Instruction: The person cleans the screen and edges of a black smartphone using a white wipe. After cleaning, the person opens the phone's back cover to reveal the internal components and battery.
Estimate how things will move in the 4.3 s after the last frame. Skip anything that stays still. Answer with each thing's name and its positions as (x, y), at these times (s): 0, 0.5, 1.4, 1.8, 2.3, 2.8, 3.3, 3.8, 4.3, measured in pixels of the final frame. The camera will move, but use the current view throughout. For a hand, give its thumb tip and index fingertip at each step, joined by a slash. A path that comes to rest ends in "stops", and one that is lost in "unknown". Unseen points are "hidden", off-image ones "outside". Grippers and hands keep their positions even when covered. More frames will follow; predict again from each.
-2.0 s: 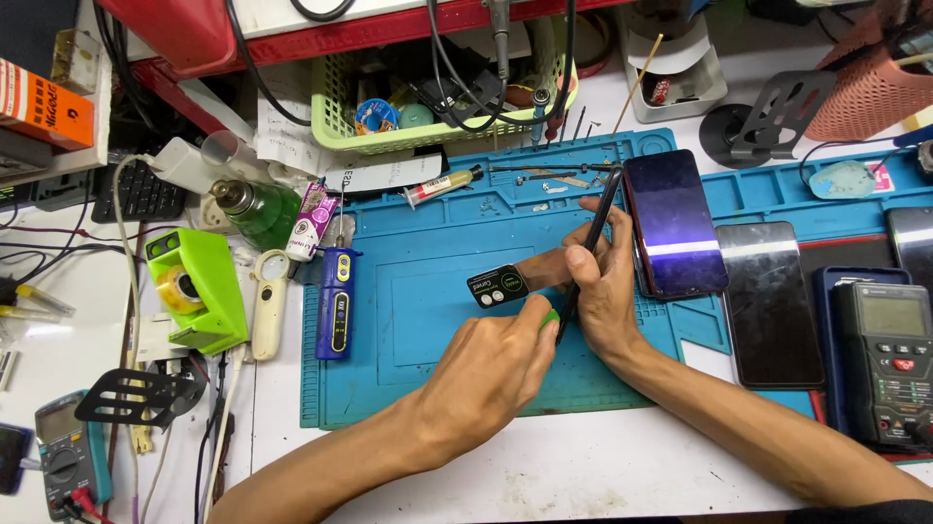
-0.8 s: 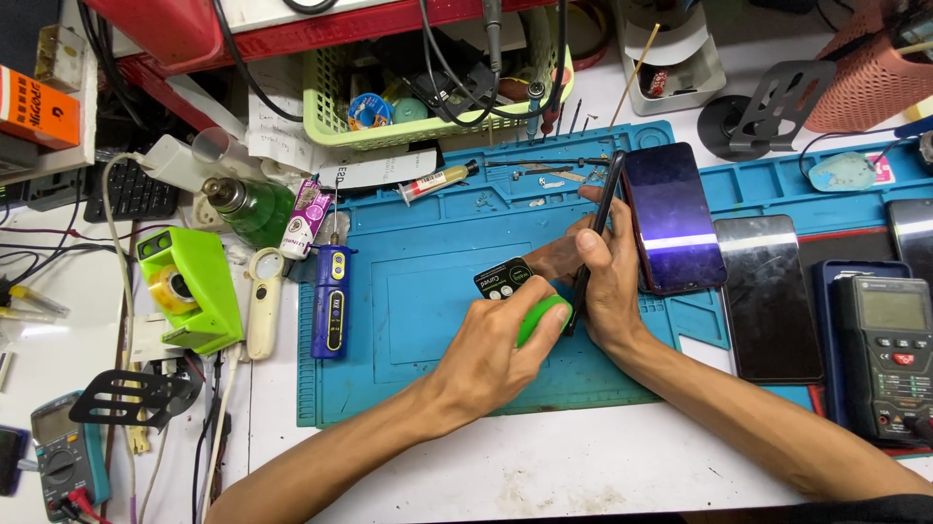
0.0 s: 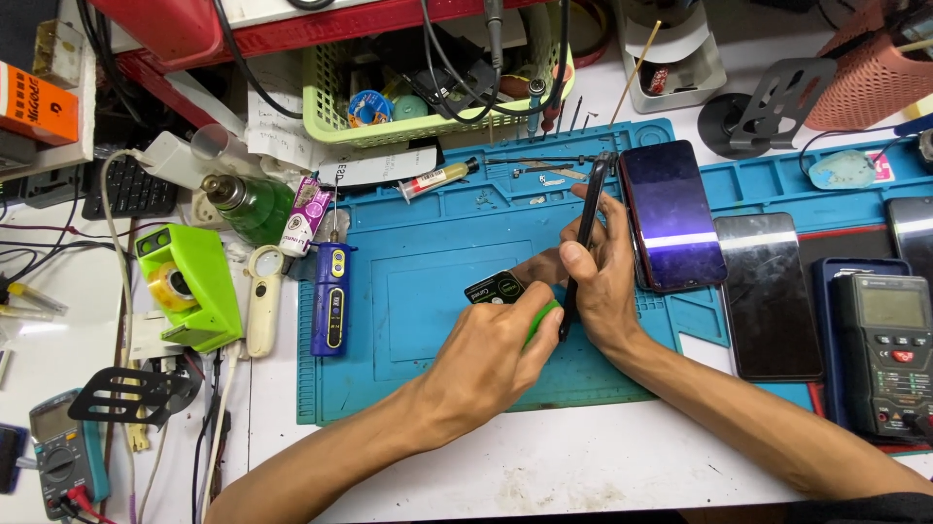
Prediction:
black smartphone: (585, 245) (587, 244) (581, 247) (575, 245) (575, 244) (570, 249) (572, 248) (567, 254) (577, 243)
green plastic pry pick: (541, 317) (541, 316) (538, 318) (538, 315) (541, 315) (540, 309) (450, 276) stops
clear plastic strip with black label: (513, 279) (517, 276) (513, 278) (509, 273) (507, 274) (510, 283) (522, 297) (535, 289) (514, 267)
left hand: (557, 314)/(550, 327) (560, 310)/(554, 326) (559, 321)/(540, 326) (552, 319)/(534, 326) (553, 313)/(545, 326) (562, 303)/(547, 316) (487, 221)/(481, 215) (552, 295)/(550, 321) (511, 255)/(510, 278)
right hand: (566, 242)/(582, 188) (577, 235)/(582, 186) (578, 232)/(555, 199) (566, 230)/(553, 195) (568, 226)/(558, 194) (564, 236)/(541, 202) (580, 229)/(536, 195) (570, 235)/(541, 200) (589, 219)/(546, 192)

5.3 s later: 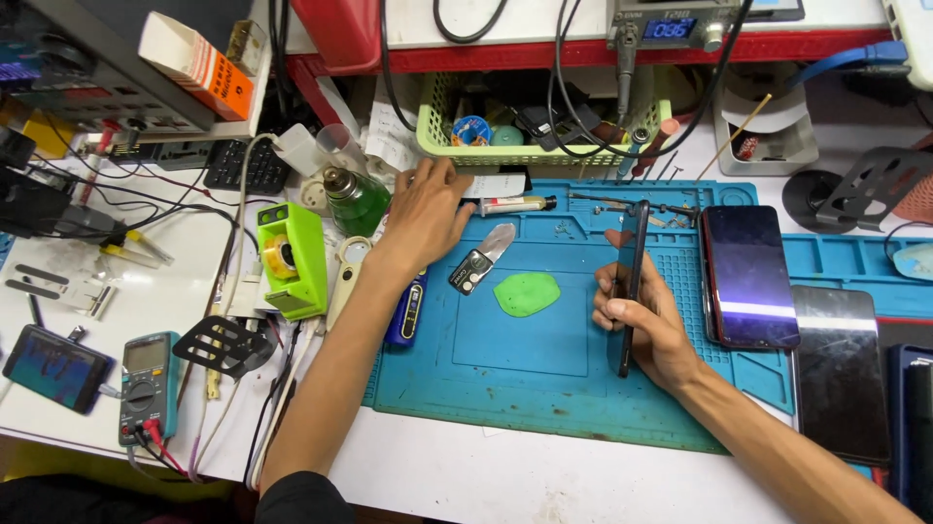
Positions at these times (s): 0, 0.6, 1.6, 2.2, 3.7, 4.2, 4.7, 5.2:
black smartphone: (630, 287) (635, 288) (650, 299) (648, 305) (688, 293) (687, 291) (687, 287) (698, 281)
white printed paper wipe: (490, 186) (495, 191) (557, 258) (557, 255) (598, 385) (600, 381) (602, 377) (594, 378)
blue electric glue remover tool: (407, 309) (413, 301) (421, 318) (408, 319) (405, 267) stops
left hand: (467, 208)/(466, 189) (466, 204)/(478, 193) (514, 310)/(548, 252) (480, 265)/(482, 240) (645, 350)/(648, 360) (646, 355)/(635, 367) (634, 354)/(619, 361) (627, 351)/(612, 357)
right hand: (611, 304)/(606, 233) (627, 300)/(604, 240) (652, 297)/(589, 251) (645, 306)/(591, 253) (693, 259)/(664, 236) (688, 262)/(668, 239) (683, 262)/(692, 236) (672, 272)/(712, 251)

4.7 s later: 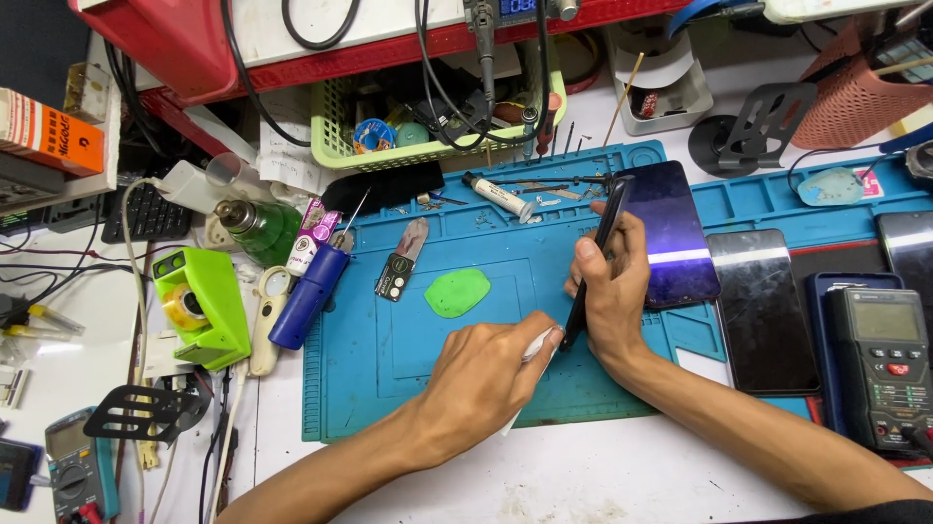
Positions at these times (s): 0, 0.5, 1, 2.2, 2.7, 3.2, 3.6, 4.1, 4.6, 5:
black smartphone: (595, 262) (602, 255) (591, 263) (551, 313) (557, 308) (553, 309) (545, 320) (548, 321) (541, 321) (538, 312)
white printed paper wipe: (526, 370) (522, 370) (517, 387) (486, 388) (503, 385) (488, 389) (469, 382) (468, 384) (460, 372) (454, 359)
left hand: (553, 340)/(543, 348) (550, 337)/(539, 344) (553, 329)/(555, 346) (535, 312)/(533, 339) (542, 305)/(545, 334) (534, 307)/(541, 334) (517, 303)/(519, 328) (513, 299)/(517, 326) (506, 287)/(513, 320) (497, 274)/(504, 310)
right hand: (582, 239)/(595, 208) (571, 252)/(614, 221) (563, 251)/(583, 216) (540, 268)/(503, 273) (555, 261)/(515, 270) (549, 265)/(514, 277) (533, 272)/(503, 288) (535, 273)/(503, 293) (529, 314)/(499, 241) (531, 363)/(487, 251)

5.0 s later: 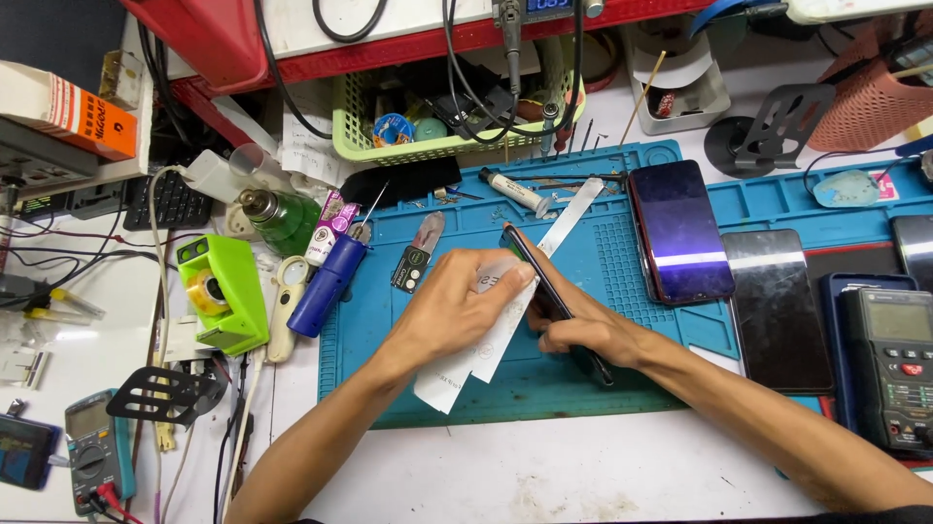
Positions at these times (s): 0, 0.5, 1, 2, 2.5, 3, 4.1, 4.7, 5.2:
black smartphone: (557, 304) (561, 312) (549, 337) (568, 318) (573, 317) (571, 314) (570, 318) (584, 332) (572, 320)
white printed paper wipe: (475, 346) (467, 318) (433, 274) (418, 255) (396, 247) (389, 256) (487, 276) (517, 306) (517, 277)
left hand: (520, 265)/(526, 301) (507, 255)/(511, 288) (452, 218)/(465, 244) (489, 250)/(494, 255) (496, 251)/(492, 256) (485, 251)/(485, 256) (457, 278)/(495, 265) (503, 273)/(513, 277) (501, 273)/(504, 257)
right hand: (550, 354)/(507, 244) (548, 360)/(505, 246) (534, 368)/(480, 276) (547, 306)/(504, 294) (544, 289)/(512, 305) (543, 284)/(512, 321) (538, 310)/(502, 280) (558, 309)/(516, 319) (564, 257)/(505, 311)

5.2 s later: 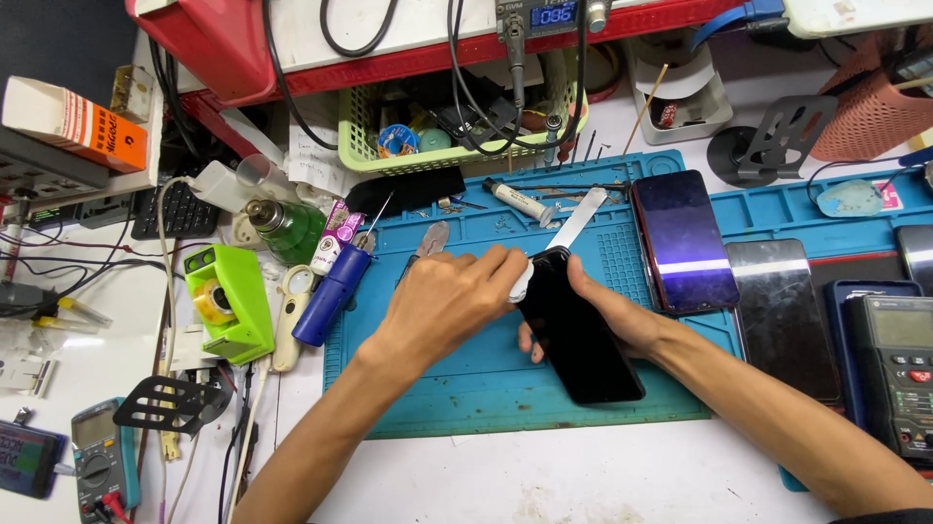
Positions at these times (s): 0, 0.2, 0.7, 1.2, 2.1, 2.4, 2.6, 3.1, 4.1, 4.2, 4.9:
white printed paper wipe: (520, 284) (519, 282) (505, 284) (510, 273) (505, 302) (495, 301) (499, 302) (498, 296) (496, 295) (498, 297) (429, 290)
left hand: (505, 279)/(507, 264) (496, 275)/(511, 264) (476, 282)/(508, 271) (476, 268)/(510, 256) (494, 264)/(502, 270) (478, 264)/(499, 265) (478, 257)/(500, 265) (491, 273)/(522, 273) (482, 266)/(512, 264) (485, 267)/(512, 264) (492, 266)/(502, 267)
right hand: (567, 264)/(509, 318) (585, 249)/(512, 318) (563, 254)/(510, 333) (585, 245)/(517, 309) (594, 287)/(520, 311) (596, 288)/(516, 299) (589, 285)/(511, 304) (608, 273)/(507, 281) (612, 281)/(523, 279) (612, 282)/(522, 279) (604, 291)/(514, 298)

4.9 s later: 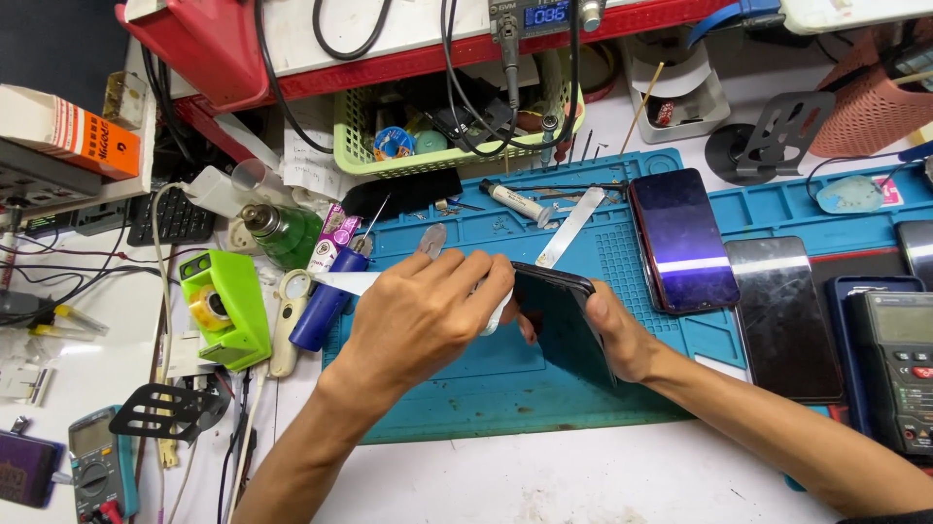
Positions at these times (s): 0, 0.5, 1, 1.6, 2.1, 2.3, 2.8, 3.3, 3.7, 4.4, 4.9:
white printed paper wipe: (423, 295) (413, 288) (405, 276) (415, 278) (488, 289) (490, 279) (491, 274) (429, 285) (490, 274) (401, 277) (397, 291)
left hand: (486, 270)/(497, 271) (508, 279)/(498, 275) (493, 267)/(495, 259) (492, 258)/(495, 253) (472, 260)/(484, 263) (467, 265)/(481, 264) (483, 261)/(493, 260) (490, 254)/(493, 259) (471, 260)/(493, 258) (504, 268)/(503, 277) (489, 275)/(499, 270)
right hand: (599, 295)/(510, 302) (583, 292)/(510, 313) (579, 275)/(509, 315) (574, 265)/(506, 308) (569, 267)/(498, 299) (576, 251)/(492, 297) (590, 251)/(504, 301) (580, 251)/(497, 295) (587, 247)/(499, 297) (585, 277)/(504, 307) (586, 271)/(504, 306)

